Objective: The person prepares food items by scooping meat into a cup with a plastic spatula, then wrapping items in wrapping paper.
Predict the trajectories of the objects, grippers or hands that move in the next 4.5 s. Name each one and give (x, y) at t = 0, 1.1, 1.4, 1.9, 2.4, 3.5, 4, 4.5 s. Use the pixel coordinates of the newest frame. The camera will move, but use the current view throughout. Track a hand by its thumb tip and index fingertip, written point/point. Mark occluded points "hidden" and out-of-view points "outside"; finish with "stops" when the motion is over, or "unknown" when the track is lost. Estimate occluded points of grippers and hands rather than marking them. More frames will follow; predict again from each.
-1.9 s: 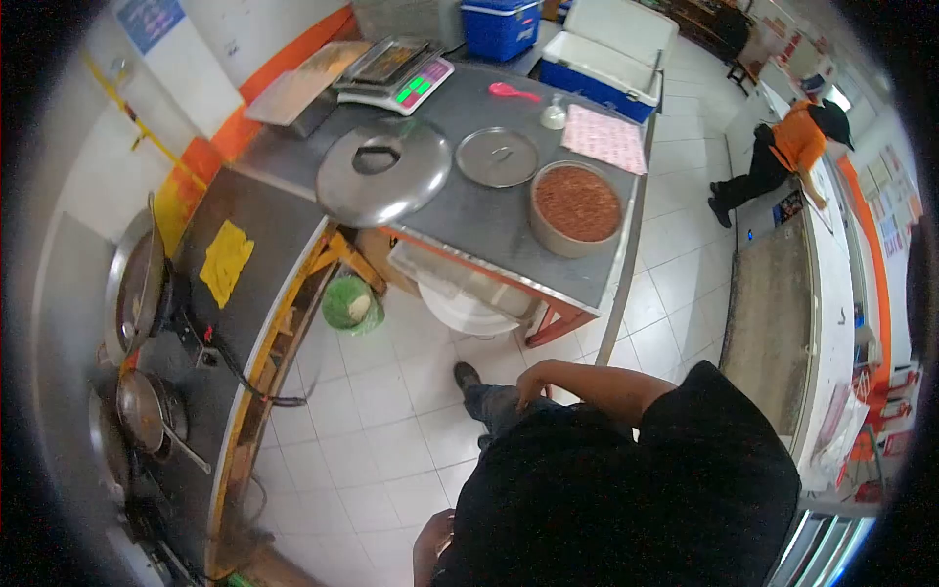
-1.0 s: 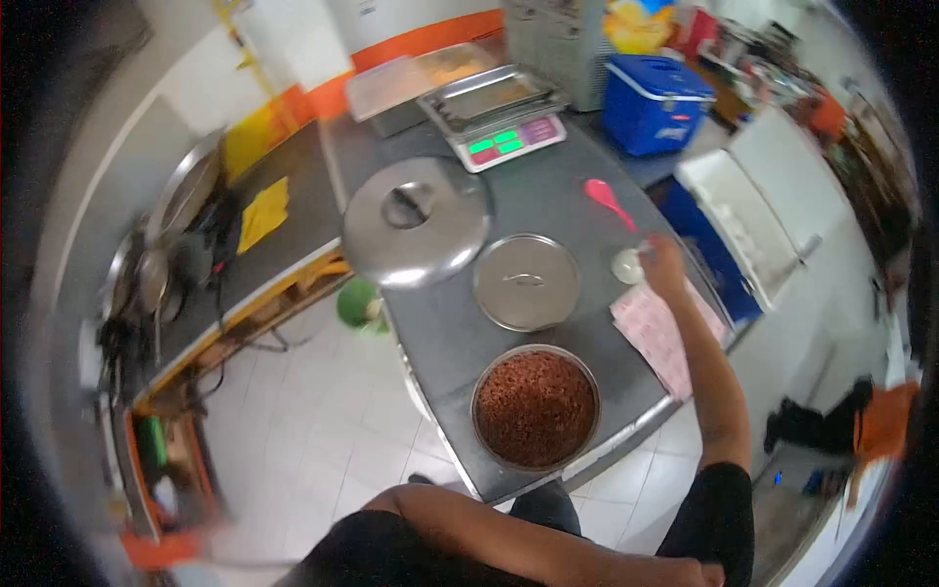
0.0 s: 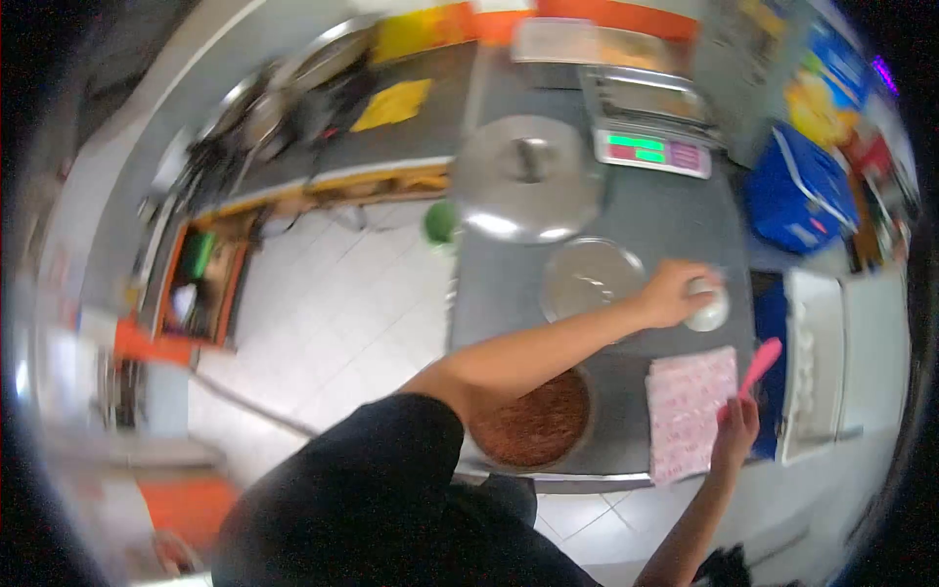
pink plastic spatula: (754, 371) (264, 118) (296, 65) (330, 73) (263, 76) (209, 267) (233, 341) (380, 452)
small white cup: (706, 304) (208, 251) (208, 281) (210, 319) (214, 353) (211, 283) (252, 323) (322, 369)
left hand: (712, 302)/(716, 284) (193, 255)/(207, 243) (202, 261)/(212, 262) (217, 366)/(226, 362) (209, 348)/(213, 349) (197, 277)/(210, 270) (237, 306)/(252, 308) (302, 347)/(326, 352)
right hand: (737, 399)/(737, 398) (269, 121)/(278, 113) (291, 64)/(298, 61) (322, 65)/(328, 64) (260, 70)/(259, 69) (214, 259)/(217, 260) (239, 349)/(238, 363) (387, 471)/(401, 474)

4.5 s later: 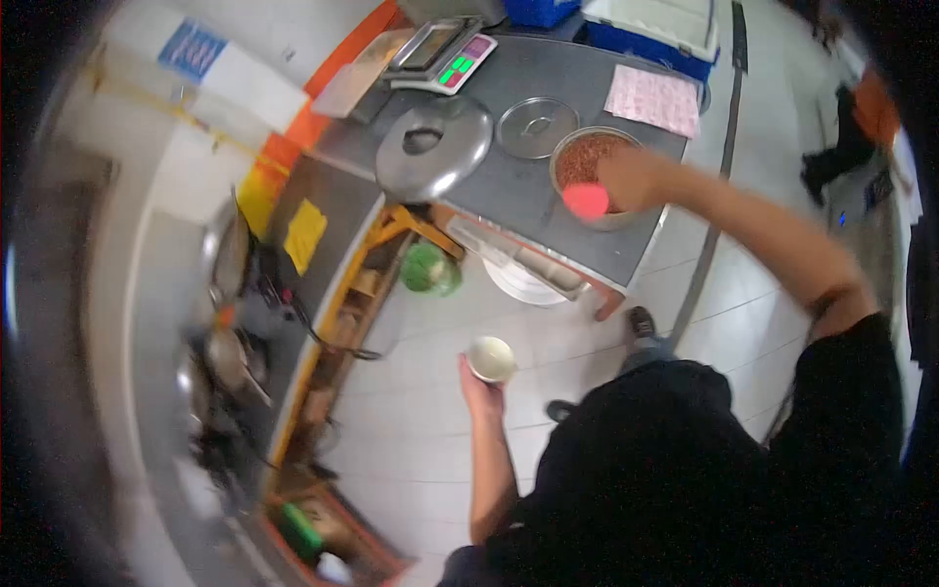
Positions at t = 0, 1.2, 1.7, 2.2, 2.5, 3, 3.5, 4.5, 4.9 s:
pink plastic spatula: (588, 200) (603, 160) (592, 164) (586, 141) (589, 125) (603, 153) (586, 143) (597, 141) (586, 124)
small white cup: (490, 360) (588, 231) (549, 203) (535, 180) stops
left hand: (458, 359)/(476, 345) (558, 224)/(578, 214) (526, 191)/(541, 189) (543, 182)/(527, 170) (532, 204)/(524, 210) (574, 201)/(559, 203) (577, 203)/(574, 207) (567, 187)/(563, 191) (565, 179)/(557, 183)
right hand: (608, 201)/(614, 200) (626, 163)/(628, 166) (614, 181)/(617, 177) (609, 140)/(606, 140) (612, 112)/(609, 115) (632, 147)/(618, 150) (605, 134)/(605, 141) (617, 137)/(605, 135) (603, 114)/(596, 113)

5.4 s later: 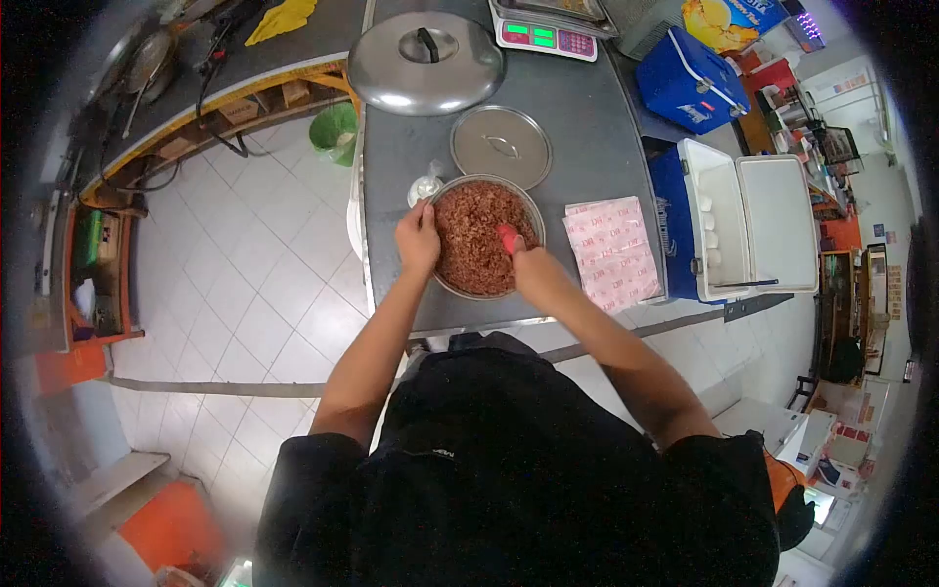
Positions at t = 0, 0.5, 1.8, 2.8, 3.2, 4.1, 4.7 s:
pink plastic spatula: (511, 239) (506, 201) (530, 228) (520, 212) (511, 238) stops
round metal pot of reddish-brown food: (486, 236) (482, 232) (495, 240) (481, 243) (487, 245) (499, 256) (502, 265)
left hand: (429, 205)/(427, 198) (423, 220)/(422, 213) (434, 208)/(432, 202) (422, 229)/(421, 221) (426, 221)/(430, 214) (443, 214)/(446, 213) (451, 240)/(453, 236)
right hand: (520, 257)/(522, 254) (519, 211)/(515, 213) (548, 239)/(553, 233) (539, 233)/(538, 223) (514, 266)/(518, 266) (530, 260)/(527, 245) (528, 247)/(521, 237)

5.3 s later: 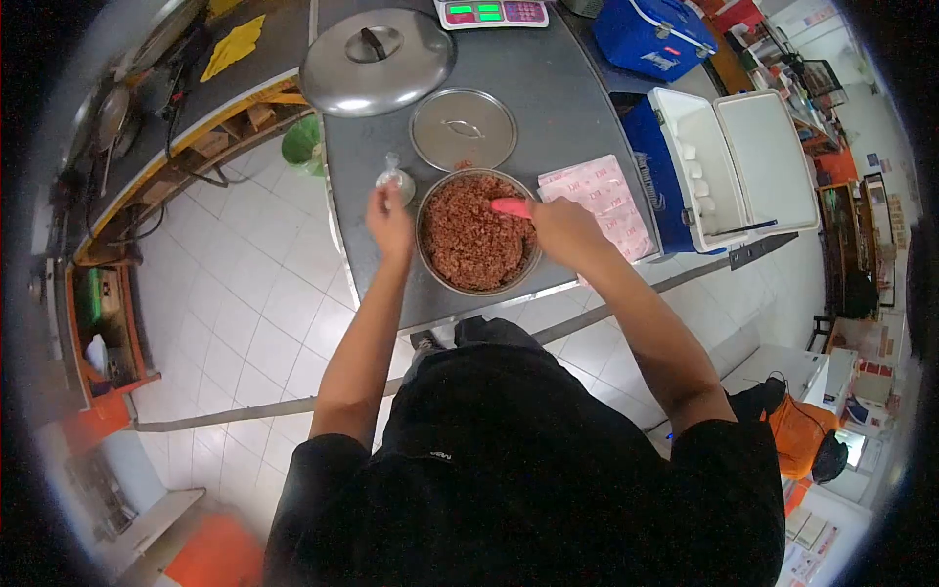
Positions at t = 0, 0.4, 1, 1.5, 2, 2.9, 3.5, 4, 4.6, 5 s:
pink plastic spatula: (515, 208) (511, 224) (518, 227) (524, 230) (500, 235) (520, 247) (522, 207) (517, 225) (505, 239) (515, 229)
small white cup: (396, 185) (399, 184) (414, 246) (465, 234) (470, 230) (423, 243) (455, 223) (433, 226) (456, 239) (453, 237)
left hand: (401, 186)/(400, 185) (410, 193)/(403, 177) (404, 224)/(400, 228) (457, 204)/(459, 209) (446, 212)/(480, 203) (397, 220)/(412, 217) (430, 209)/(460, 198) (403, 211)/(420, 201) (434, 218)/(446, 212) (427, 215)/(446, 207)
right hand: (532, 212)/(541, 216) (538, 235)/(539, 230) (492, 253)/(500, 257) (536, 245)/(548, 253) (523, 252)/(528, 258) (527, 252)/(526, 255) (539, 242)/(537, 239) (538, 240)/(541, 248) (520, 262)/(517, 247) (522, 265)/(523, 261)

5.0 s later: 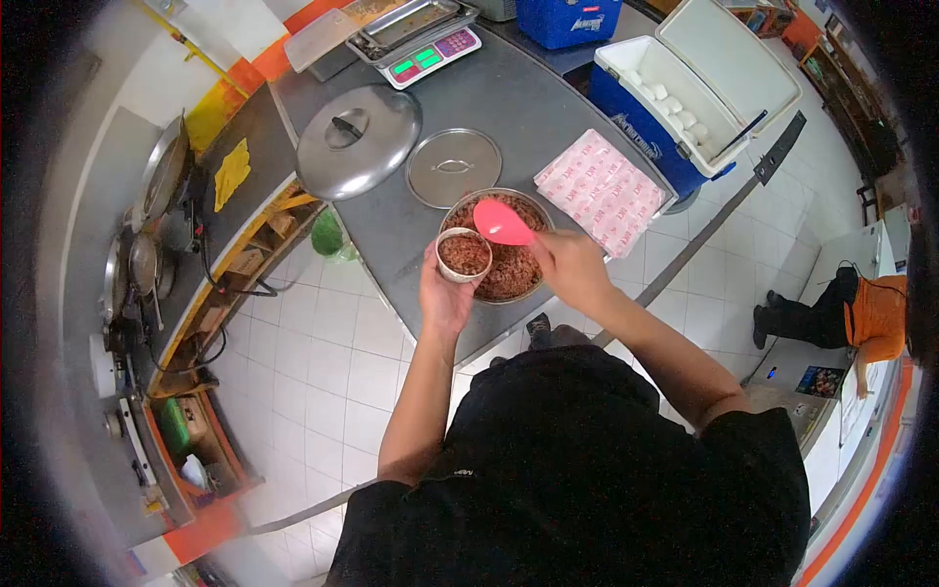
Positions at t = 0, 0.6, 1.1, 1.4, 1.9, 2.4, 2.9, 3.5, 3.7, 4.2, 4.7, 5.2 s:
pink plastic spatula: (509, 226) (485, 253) (627, 192) (688, 182) (657, 154) (534, 222) (535, 238) (505, 206) (494, 240) (512, 226) (528, 231) (492, 252)
small white cup: (464, 255) (461, 274) (549, 256) (629, 173) (604, 150) (464, 277) (484, 267) (470, 242) (478, 243) (444, 260) (455, 267) (483, 249)
round molded portion of reddish-brown food: (464, 254) (466, 271) (539, 261) (613, 190) (603, 187) stops
left hand: (436, 246)/(450, 234) (434, 264)/(451, 250) (513, 246)/(544, 236) (613, 166)/(613, 164) (586, 150)/(576, 143) (443, 286)/(433, 267) (473, 264)/(462, 261) (446, 248)/(458, 225) (452, 245)/(464, 227) (409, 272)/(432, 245) (419, 271)/(434, 254) (457, 241)/(465, 235)
right hand: (527, 254)/(529, 251) (513, 267)/(521, 272) (624, 215)/(628, 227) (686, 198)/(688, 206) (677, 164)/(671, 171) (565, 227)/(567, 227) (534, 237)/(545, 241) (530, 212)/(544, 222) (518, 243)/(529, 245) (539, 228)/(542, 227) (546, 229)/(548, 229) (527, 263)/(519, 253)

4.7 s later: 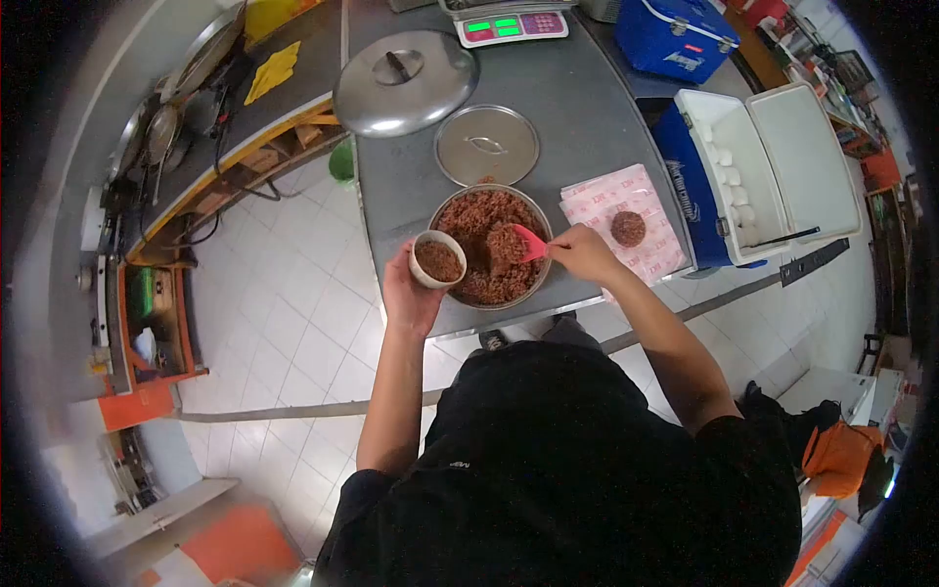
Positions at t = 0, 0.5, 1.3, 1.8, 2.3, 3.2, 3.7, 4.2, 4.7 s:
pink plastic spatula: (531, 245) (485, 254) (481, 228) (520, 247) (481, 239) stops
small white cup: (437, 260) (470, 253) (465, 254) (415, 308) (517, 324) (567, 259) stops
left hand: (402, 247)/(424, 235) (452, 233)/(463, 229) (443, 240)/(445, 224) (432, 332)/(412, 291) (536, 343)/(506, 308) (618, 265)/(614, 259) (675, 264)/(660, 232) (668, 252)/(648, 219) (668, 245)/(648, 210)
right hand: (550, 251)/(552, 252) (514, 281)/(511, 267) (514, 245)/(523, 250) (537, 233)/(553, 221) (558, 245)/(562, 221) (672, 235)/(666, 229) (656, 213)/(655, 210) (641, 180)/(644, 169) (654, 181)/(660, 164)

